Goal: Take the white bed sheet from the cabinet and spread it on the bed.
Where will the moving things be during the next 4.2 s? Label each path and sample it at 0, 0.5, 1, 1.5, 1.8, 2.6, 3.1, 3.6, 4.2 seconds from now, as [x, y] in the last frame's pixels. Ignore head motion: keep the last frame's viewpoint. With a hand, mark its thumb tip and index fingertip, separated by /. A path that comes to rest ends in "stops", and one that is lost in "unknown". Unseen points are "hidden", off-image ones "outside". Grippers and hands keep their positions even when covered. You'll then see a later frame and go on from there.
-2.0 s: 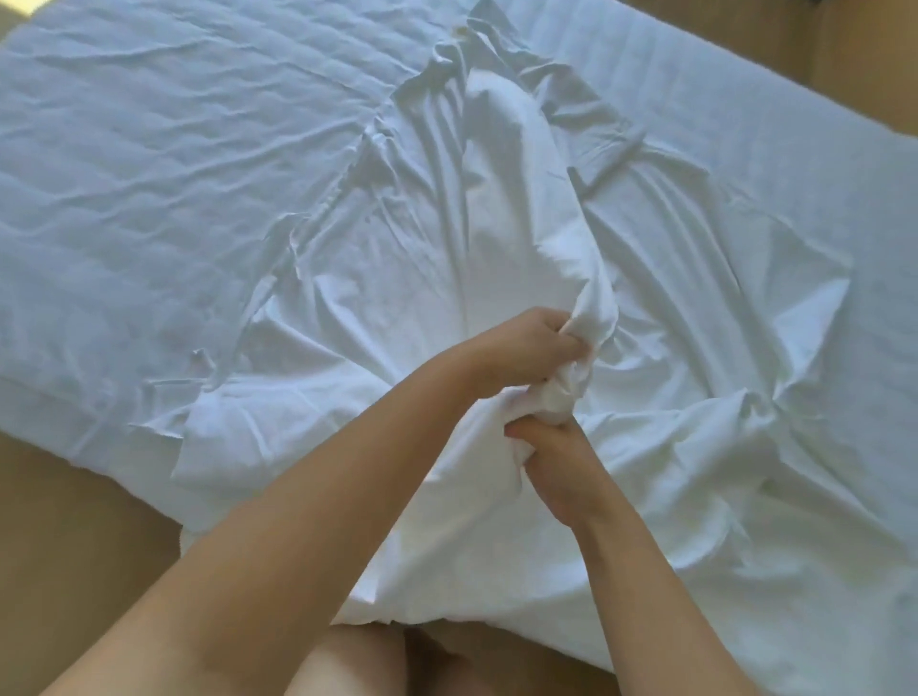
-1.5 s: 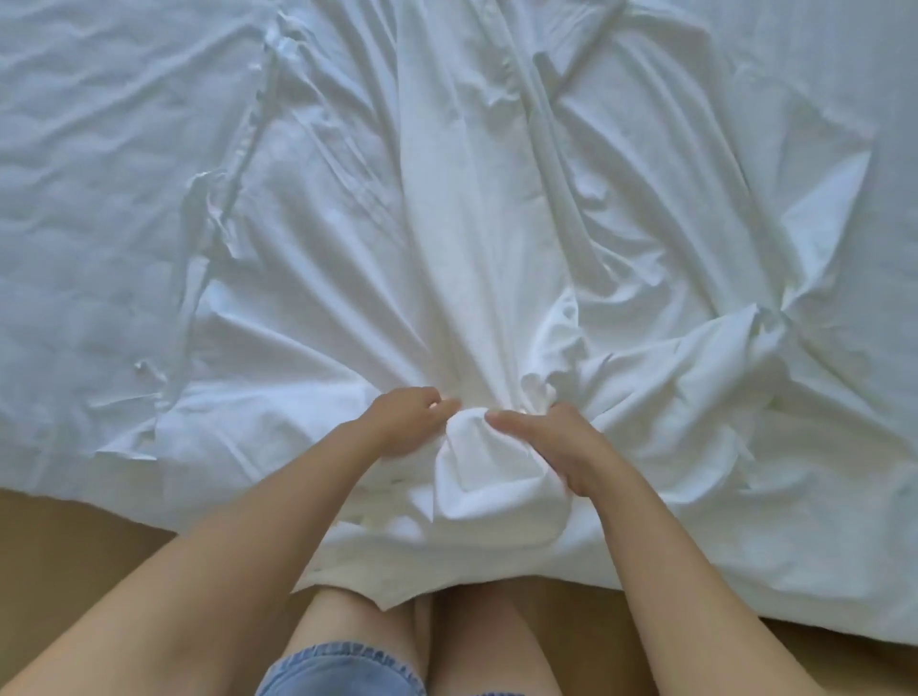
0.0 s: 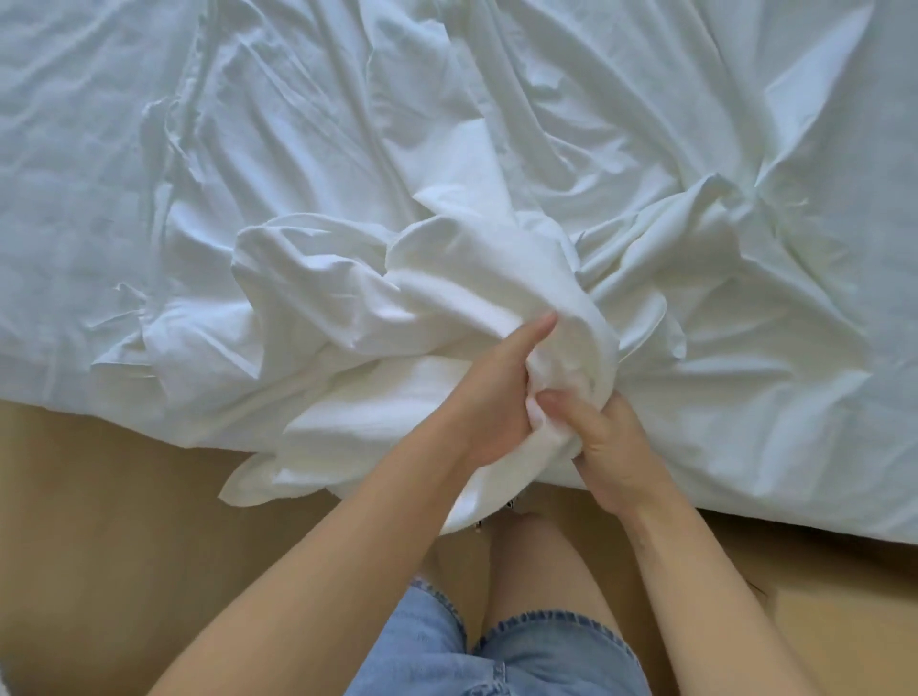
white bed sheet: [473, 230] [617, 288] [599, 274] [573, 275] [592, 286] [596, 299] [606, 300] [661, 291] [815, 293]
left hand: [561, 326]/[585, 341] [597, 361]/[630, 376] [764, 425]/[750, 434] [650, 237]/[648, 249] [766, 464]/[732, 474] [672, 483]/[683, 518] [709, 437]/[714, 431] [816, 403]/[774, 429] outside/[844, 430]
right hand: [533, 391]/[520, 364] [572, 547]/[627, 398] [633, 451]/[622, 391] [631, 412]/[621, 428] [580, 498]/[569, 444] [576, 614]/[587, 522] [673, 540]/[641, 547] [697, 555]/[705, 553] [841, 442]/[895, 458]

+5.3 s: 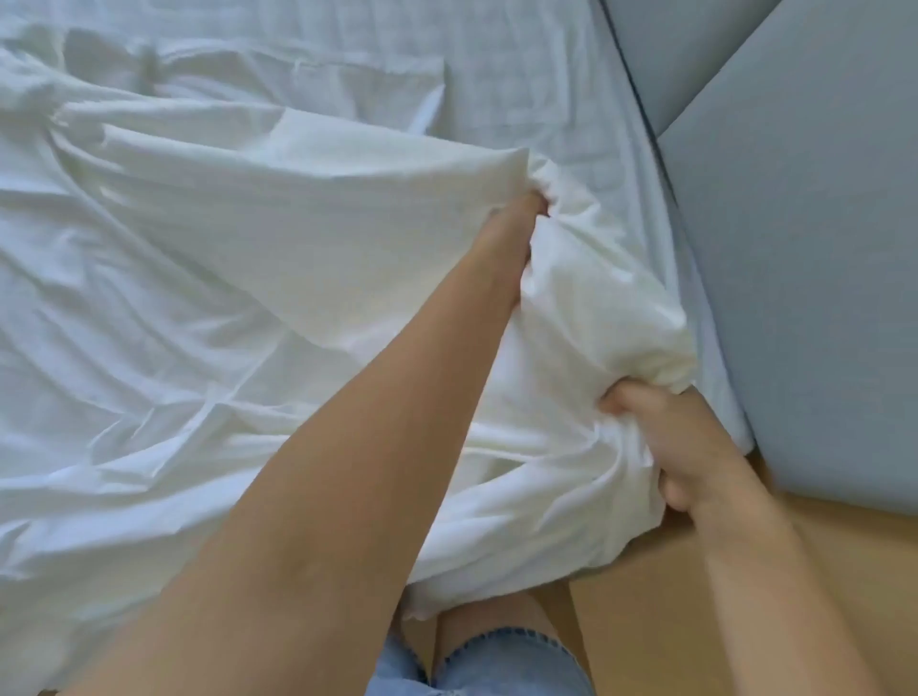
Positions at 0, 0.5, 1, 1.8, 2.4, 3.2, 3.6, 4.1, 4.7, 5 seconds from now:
white bed sheet: [308, 323] [627, 251] [560, 258] [557, 273] [586, 286] [507, 319] [383, 365] [333, 383] [414, 351] [437, 350]
left hand: [541, 197]/[561, 215] [818, 125]/[801, 144] [682, 280]/[677, 275] [706, 287]/[697, 293] [693, 334]/[698, 345] [461, 439]/[462, 450] [261, 483]/[240, 510] [339, 487]/[339, 436] [453, 470]/[478, 421] [422, 282]/[408, 284]
right hand: [587, 402]/[572, 389] [816, 277]/[808, 273] [650, 365]/[705, 367] [630, 366]/[653, 369] [646, 387]/[719, 384] [550, 445]/[555, 453] [402, 474]/[413, 476] [359, 501]/[355, 501] [514, 477]/[537, 431] [558, 432]/[590, 402]

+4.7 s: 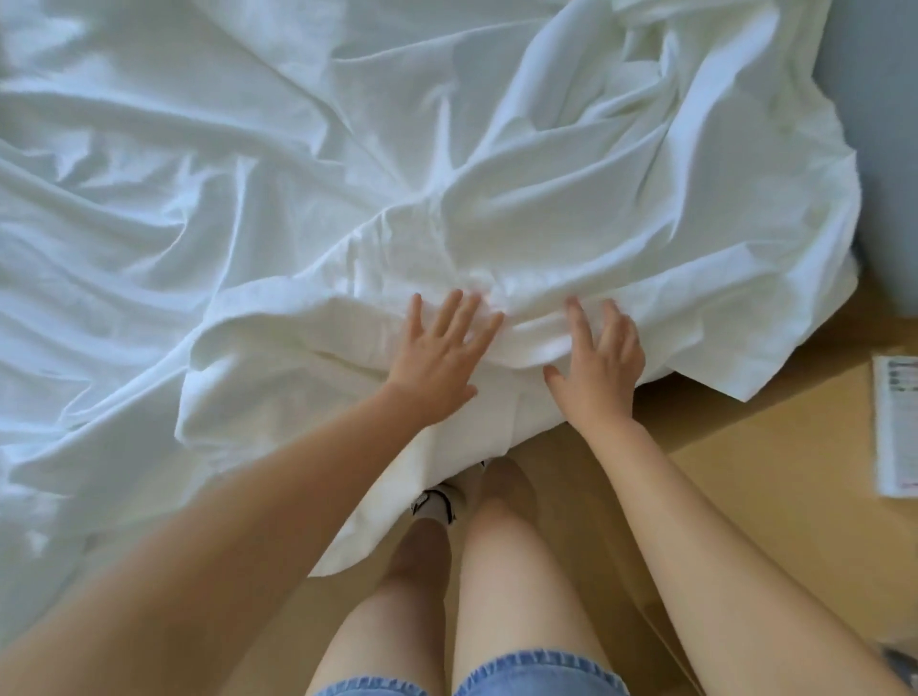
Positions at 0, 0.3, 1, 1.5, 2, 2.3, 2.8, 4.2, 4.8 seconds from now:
white bed sheet: [394, 237] [429, 234] [413, 204] [311, 256] [463, 190] [589, 151] [564, 185] [422, 246] [115, 406]
left hand: [474, 371]/[492, 307] [376, 132]/[362, 145] [372, 276]/[365, 280] [147, 335]/[144, 337] [588, 317]/[617, 240] [669, 282]/[729, 208] [565, 157]/[555, 123] [514, 358]/[506, 326] [67, 577]/outside
right hand: [550, 365]/[571, 305] [598, 300]/[635, 251] [458, 301]/[463, 257] [403, 309]/[410, 278] [657, 307]/[675, 280] [780, 275]/[830, 296] [754, 281]/[809, 296] [597, 296]/[588, 279] [167, 569]/[127, 509]

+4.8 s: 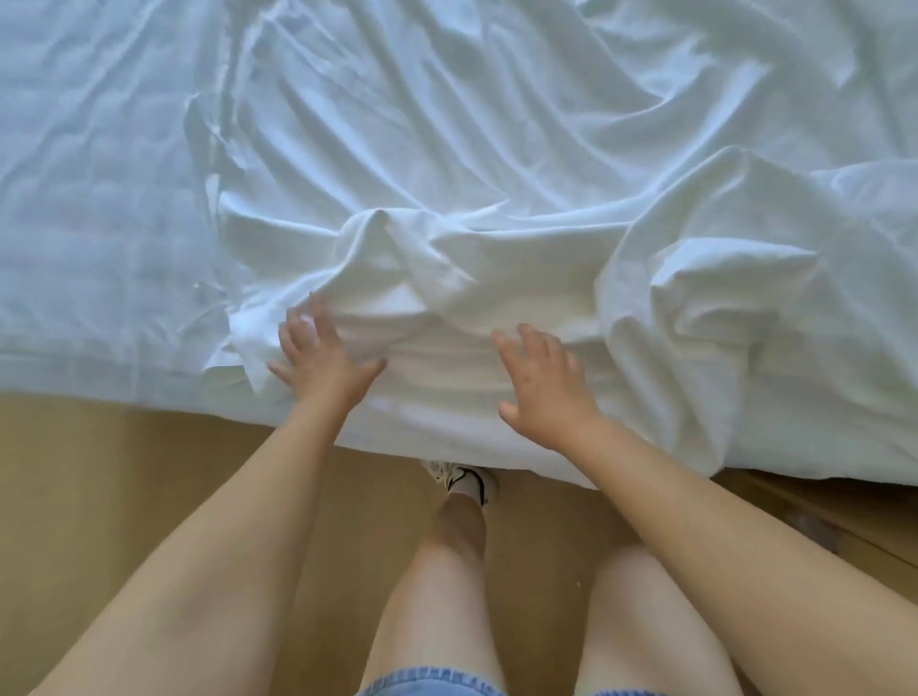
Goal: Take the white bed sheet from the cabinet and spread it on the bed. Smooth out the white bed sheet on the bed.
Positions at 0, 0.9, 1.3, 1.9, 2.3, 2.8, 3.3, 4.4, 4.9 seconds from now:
white bed sheet: [559, 230] [384, 142] [358, 168] [301, 198] [220, 206] outside stops
left hand: [386, 356]/[306, 293] [243, 185]/[240, 199] [189, 210]/[202, 227] [180, 287]/[192, 303] [33, 280]/[29, 276] outside outside outside outside
right hand: [500, 398]/[494, 326] [234, 38]/[238, 59] [213, 206]/[247, 159] [185, 258]/[154, 256] [108, 305]/[134, 286] outside outside outside outside

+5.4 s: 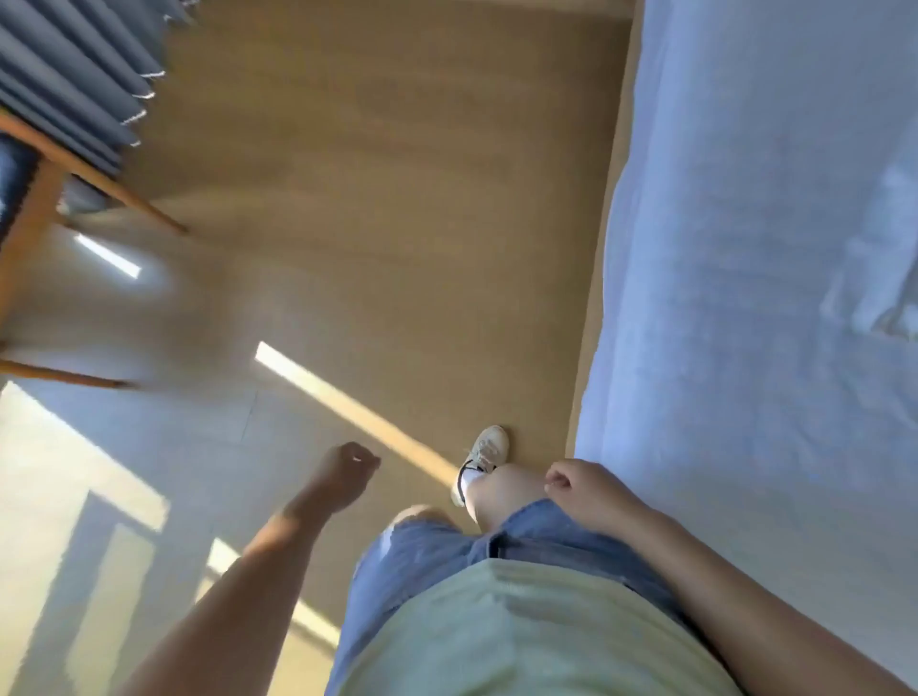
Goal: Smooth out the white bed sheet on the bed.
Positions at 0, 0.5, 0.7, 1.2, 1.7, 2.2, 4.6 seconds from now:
white bed sheet: [882, 258] [882, 258] [882, 258] [882, 258] outside outside outside
left hand: [374, 461]/[371, 468] [515, 101]/[511, 112] [633, 3]/[630, 5] outside outside outside outside
right hand: [551, 482]/[552, 492] [634, 151]/[630, 169] [707, 56]/[696, 68] outside outside outside outside

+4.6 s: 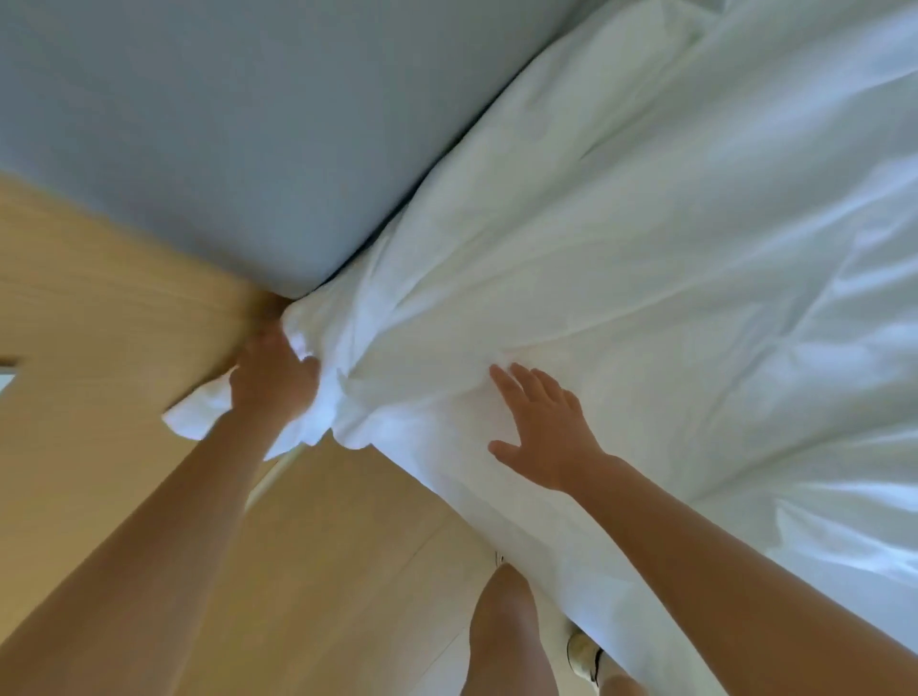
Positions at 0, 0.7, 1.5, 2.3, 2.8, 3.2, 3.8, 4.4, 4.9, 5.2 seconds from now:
white bed sheet: [631, 287] [687, 363] [904, 489] outside outside outside outside [825, 481] [860, 493] [855, 436]
left hand: [302, 355]/[262, 328] [615, 467]/[614, 466] [808, 661]/[817, 637] outside outside outside [852, 599]/[823, 563] [733, 610]/[730, 617] [803, 538]/[769, 465] [783, 434]/[777, 469]
right hand: [486, 437]/[493, 358] [755, 492]/[745, 496] outside outside outside outside outside [863, 659]/[861, 664] outside [898, 483]/outside

